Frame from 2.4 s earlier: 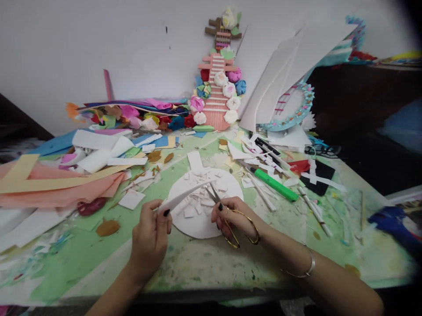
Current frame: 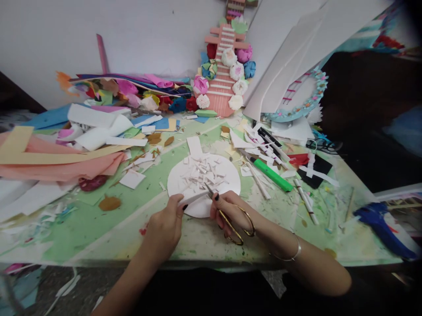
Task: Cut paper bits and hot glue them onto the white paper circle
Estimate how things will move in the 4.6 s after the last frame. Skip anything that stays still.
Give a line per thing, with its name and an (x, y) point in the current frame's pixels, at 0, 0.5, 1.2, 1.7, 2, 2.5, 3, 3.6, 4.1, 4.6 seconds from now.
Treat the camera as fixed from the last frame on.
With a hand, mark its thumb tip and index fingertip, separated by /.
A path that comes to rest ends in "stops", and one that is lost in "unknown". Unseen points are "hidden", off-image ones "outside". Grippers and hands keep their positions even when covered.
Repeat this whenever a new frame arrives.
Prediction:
narrow white paper strip: (193, 199) (189, 202) (198, 198) (197, 199) (200, 198) (200, 193) (192, 192) (201, 194) stops
left hand: (182, 205)/(184, 199) (179, 204)/(180, 212) (196, 199)/(195, 211) (195, 197)/(193, 208) (198, 197)/(196, 209) (201, 193)/(196, 205) (194, 191)/(188, 198) (206, 194)/(198, 203) (201, 191)/(193, 201) (205, 194)/(197, 204)
right hand: (212, 193)/(213, 221) (208, 199)/(216, 222) (213, 196)/(218, 218) (212, 200)/(215, 222) (209, 199)/(218, 221) (207, 204)/(216, 220) (210, 199)/(216, 219) (202, 208)/(214, 221) (206, 198)/(214, 220) (205, 212)/(216, 220)

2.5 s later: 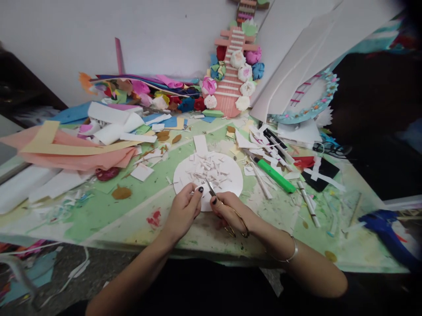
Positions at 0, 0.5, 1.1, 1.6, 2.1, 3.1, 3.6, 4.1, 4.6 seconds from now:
left hand: (204, 188)/(200, 199) (198, 185)/(192, 192) (209, 189)/(201, 197) (205, 186)/(197, 195) (208, 188)/(200, 198) (205, 189)/(197, 196) (206, 190)/(200, 196) stops
right hand: (210, 198)/(218, 214) (212, 193)/(217, 213) (204, 201)/(215, 214) (209, 192)/(215, 214) (208, 205)/(217, 213) (201, 200)/(218, 217) (203, 199)/(217, 216) stops

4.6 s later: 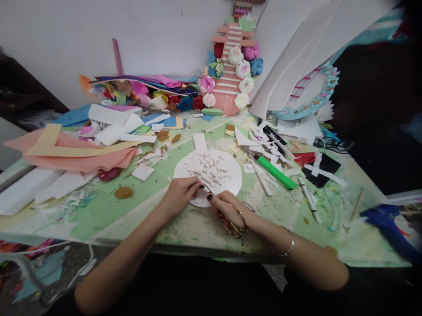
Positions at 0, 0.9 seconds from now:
right hand: (204, 195)/(218, 214) (213, 193)/(219, 212)

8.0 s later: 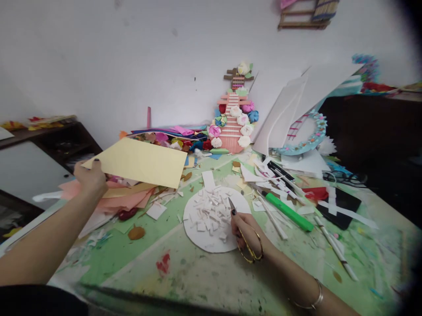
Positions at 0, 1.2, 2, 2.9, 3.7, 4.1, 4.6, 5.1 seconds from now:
gold-handled scissors: (235, 216) (249, 207) (311, 200) (267, 176) (268, 166) (269, 162) (260, 162) (253, 161)
white paper circle with tab: (216, 219) (206, 219) (259, 193) (231, 170) (235, 157) (236, 152) (231, 149) (223, 147)
pile of white paper bits: (212, 209) (204, 210) (256, 185) (227, 166) (221, 170) (220, 178) stops
pale yellow paper sheet: (140, 162) hidden (190, 165) (191, 176) (203, 177) (207, 177) stops
right hand: (228, 210)/(235, 230) (240, 210)/(243, 212) (296, 197)/(300, 197) (257, 173)/(256, 175) (260, 162)/(261, 161) (261, 160)/(262, 159) (255, 159)/(255, 158) (248, 159)/(248, 158)

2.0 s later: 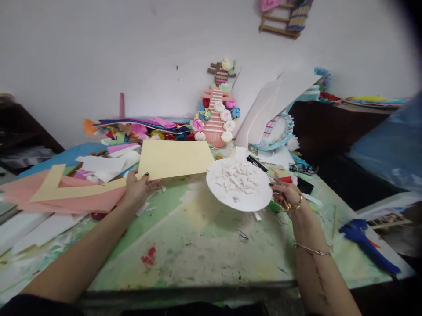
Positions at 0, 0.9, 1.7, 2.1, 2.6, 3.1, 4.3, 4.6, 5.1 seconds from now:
gold-handled scissors: (280, 187) (246, 168) (247, 160) (248, 156) (241, 156) (235, 155) (294, 147) (300, 147) (231, 200)
white paper circle with tab: (239, 183) (215, 163) (219, 151) (220, 146) (215, 144) (208, 141) (268, 114) (272, 114) (188, 228)
pile of white paper bits: (237, 176) (211, 159) (206, 164) (205, 171) stops
pale yellow paper sheet: (176, 158) (177, 169) (189, 171) (193, 170) (193, 170) (193, 170) (195, 170) (196, 169) (193, 171)
left hand: (151, 175)/(144, 169) (163, 182)/(161, 185) (188, 155)/(185, 154) (192, 146)/(196, 155) (189, 151)/(190, 159) (221, 162)/(224, 144) (190, 181)/(184, 167) (190, 177)/(185, 164) (166, 166)/(174, 170)
right hand: (269, 185)/(272, 186) (238, 166)/(237, 168) (241, 156)/(242, 155) (242, 154)/(243, 153) (237, 153)/(237, 152) (231, 154)/(231, 152) (286, 139)/(287, 141) (290, 138)/(292, 141) (226, 205)/(225, 204)

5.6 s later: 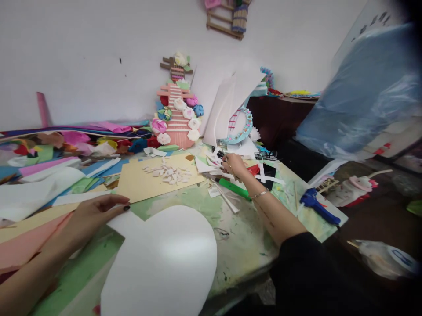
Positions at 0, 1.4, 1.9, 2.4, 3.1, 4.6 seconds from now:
gold-handled scissors: (226, 162) (184, 149) (189, 153) (182, 178) (165, 161) (170, 169)
white paper circle with tab: (162, 265) (168, 256) stops
triangular white paper scrap: (216, 161) (165, 154) (127, 155) (100, 145) (139, 158) (147, 159)
left hand: (128, 207)/(127, 203) (168, 165)/(158, 151) (130, 143)/(118, 151) (99, 135)/(97, 141) (139, 149)/(136, 154) (142, 164)/(142, 164)
right hand: (223, 167)/(219, 166) (171, 151)/(176, 155) (185, 160)/(189, 163) (173, 192)/(185, 188) (165, 143)/(157, 170) (163, 155)/(167, 176)

